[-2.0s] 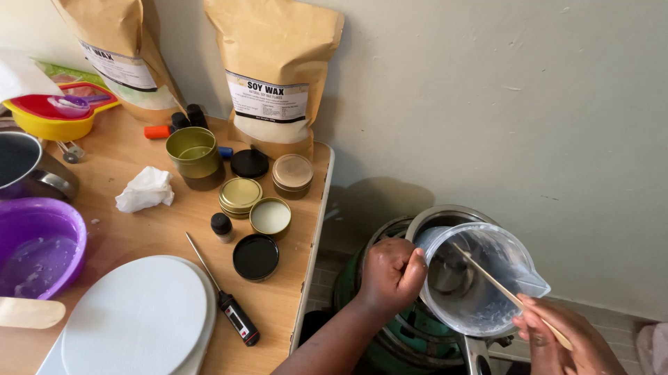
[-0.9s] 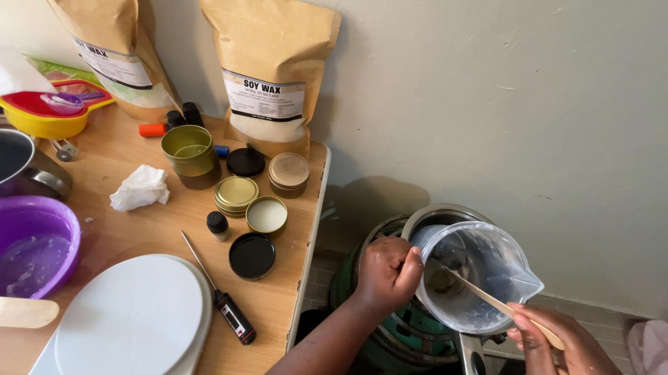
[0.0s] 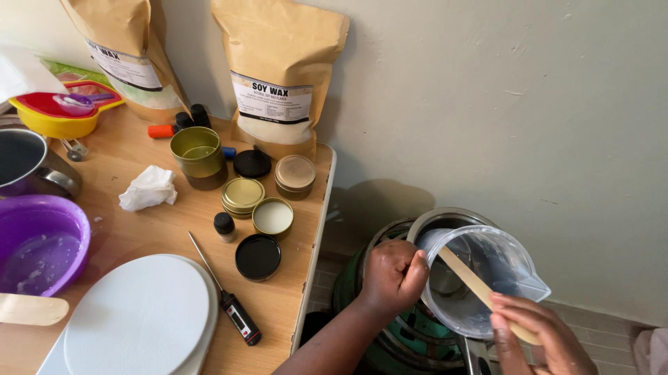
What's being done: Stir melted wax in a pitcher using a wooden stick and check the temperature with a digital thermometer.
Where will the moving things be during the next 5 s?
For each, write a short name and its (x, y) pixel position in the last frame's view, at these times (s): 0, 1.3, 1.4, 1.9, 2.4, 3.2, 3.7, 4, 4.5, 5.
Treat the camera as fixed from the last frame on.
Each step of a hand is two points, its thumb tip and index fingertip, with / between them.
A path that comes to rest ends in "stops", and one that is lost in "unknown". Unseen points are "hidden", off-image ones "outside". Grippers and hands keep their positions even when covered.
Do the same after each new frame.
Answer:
wooden stirring stick: (487, 295) (482, 303) (482, 302) (498, 293) (486, 289) (514, 305) (490, 299) (480, 280) (477, 295) (481, 302)
right hand: (493, 319)/(490, 307) (496, 320)/(489, 316) (493, 315)/(489, 314) (513, 312)/(507, 306) (497, 307)/(494, 300) (549, 312)/(540, 308) (520, 294)/(505, 293) (503, 290)/(489, 277) (498, 297)/(484, 288) (500, 301)/(486, 294)

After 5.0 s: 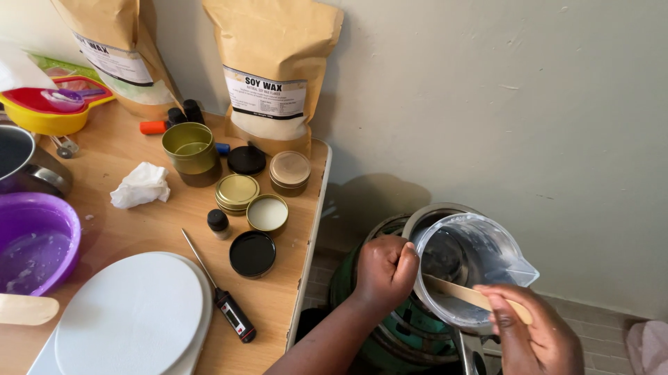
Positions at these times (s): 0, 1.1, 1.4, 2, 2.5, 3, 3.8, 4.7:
wooden stirring stick: (476, 298) (489, 293) (494, 285) (494, 298) (480, 273) (485, 302) (474, 297) (474, 292)
right hand: (495, 297)/(482, 290) (505, 298)/(496, 290) (517, 294)/(507, 287) (518, 293)/(507, 290) (502, 288)/(491, 279) (512, 300)/(494, 298) (495, 296)/(480, 292) (495, 296)/(485, 288)

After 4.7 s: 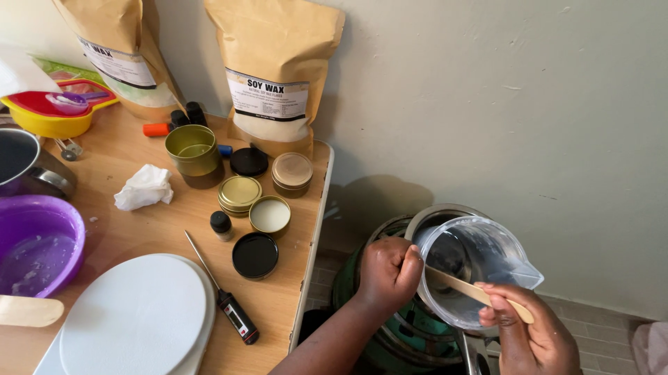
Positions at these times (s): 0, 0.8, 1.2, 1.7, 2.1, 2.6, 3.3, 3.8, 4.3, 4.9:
wooden stirring stick: (478, 294) (482, 302) (500, 282) (445, 299) stops
steel saucepan with long handle: (457, 255) (457, 255) (457, 255) (457, 255) (457, 255) (479, 287) stops
left hand: (414, 246)/(397, 274) (415, 247)/(396, 274) (415, 246)/(397, 274) (410, 239)/(397, 270) (410, 241)/(397, 272) (404, 248)/(404, 273) (402, 241)/(394, 261) (402, 245)/(397, 262) (393, 241)/(395, 267) (390, 236)/(392, 258)
right hand: (500, 297)/(489, 289) (505, 299)/(492, 293) (517, 296)/(505, 288) (580, 321)/(614, 312) outside/(513, 359) outside/(459, 371) outside/(453, 367) outside/(454, 370) outside outside/(457, 374)

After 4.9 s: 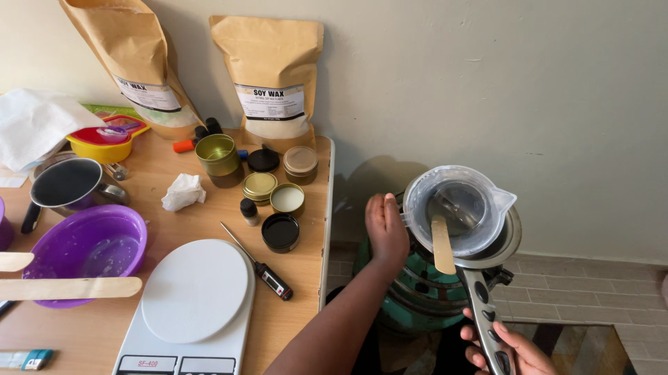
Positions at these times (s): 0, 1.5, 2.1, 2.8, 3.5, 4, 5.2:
white digital kitchen scale: (191, 314) (195, 357) outside outside outside stops
clear lighter with blue top: (25, 360) (25, 360) (25, 360) outside outside outside (448, 306)
left hand: (388, 198)/(393, 216) outside outside outside outside outside (478, 305)/(492, 304)
right hand: (500, 323)/(467, 312) outside outside outside outside outside/(421, 374) (492, 326)/(484, 336)

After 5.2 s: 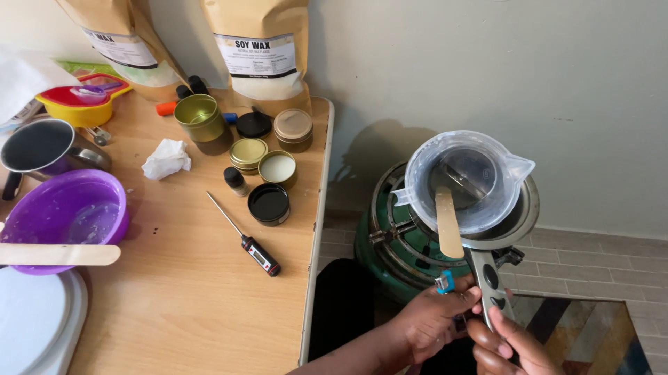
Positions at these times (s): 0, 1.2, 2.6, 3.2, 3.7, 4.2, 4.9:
clear plastic pitcher: (463, 183) outside (131, 315) stops
wooden stirring stick: (448, 222) outside outside stops
steel saucepan with long handle: (478, 204) (258, 357) (187, 301) stops
clear lighter with blue top: (448, 288) outside hidden (418, 323) (407, 305) (363, 363) outside
left hand: (481, 290)/(496, 290) outside unknown
right hand: (494, 310)/(485, 320) outside outside (400, 361)/(392, 362) (439, 374)/(427, 346) outside outside

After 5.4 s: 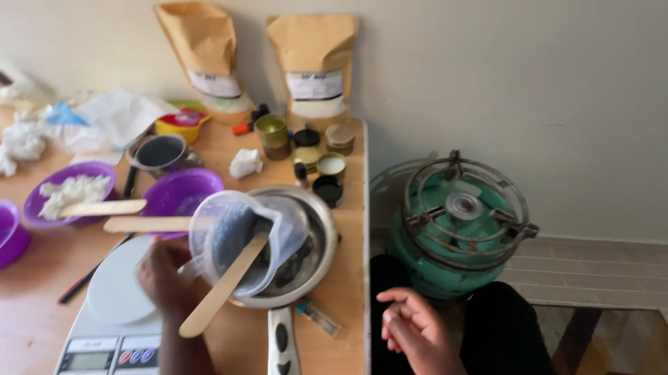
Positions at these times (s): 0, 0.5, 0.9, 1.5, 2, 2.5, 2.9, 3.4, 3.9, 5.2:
wooden stirring stick: (223, 285) (223, 285) (244, 273) (248, 262) (255, 257) (272, 248) (255, 262) (240, 260) (269, 245) (276, 253)
left hand: (162, 245)/(190, 253) (151, 269)/(188, 277) (157, 272)/(197, 278) (162, 269)/(196, 278) (164, 276)/(197, 283) (167, 277)/(198, 284) stops
right hand: (389, 314)/(379, 301) (251, 354)/(233, 321) (240, 313)/(237, 302) (261, 283)/(242, 263) (279, 282)/(261, 274) (274, 294)/(266, 280) (275, 290)/(259, 280) (260, 309)/(245, 294) (272, 295)/(261, 279) (281, 294)/(272, 282)

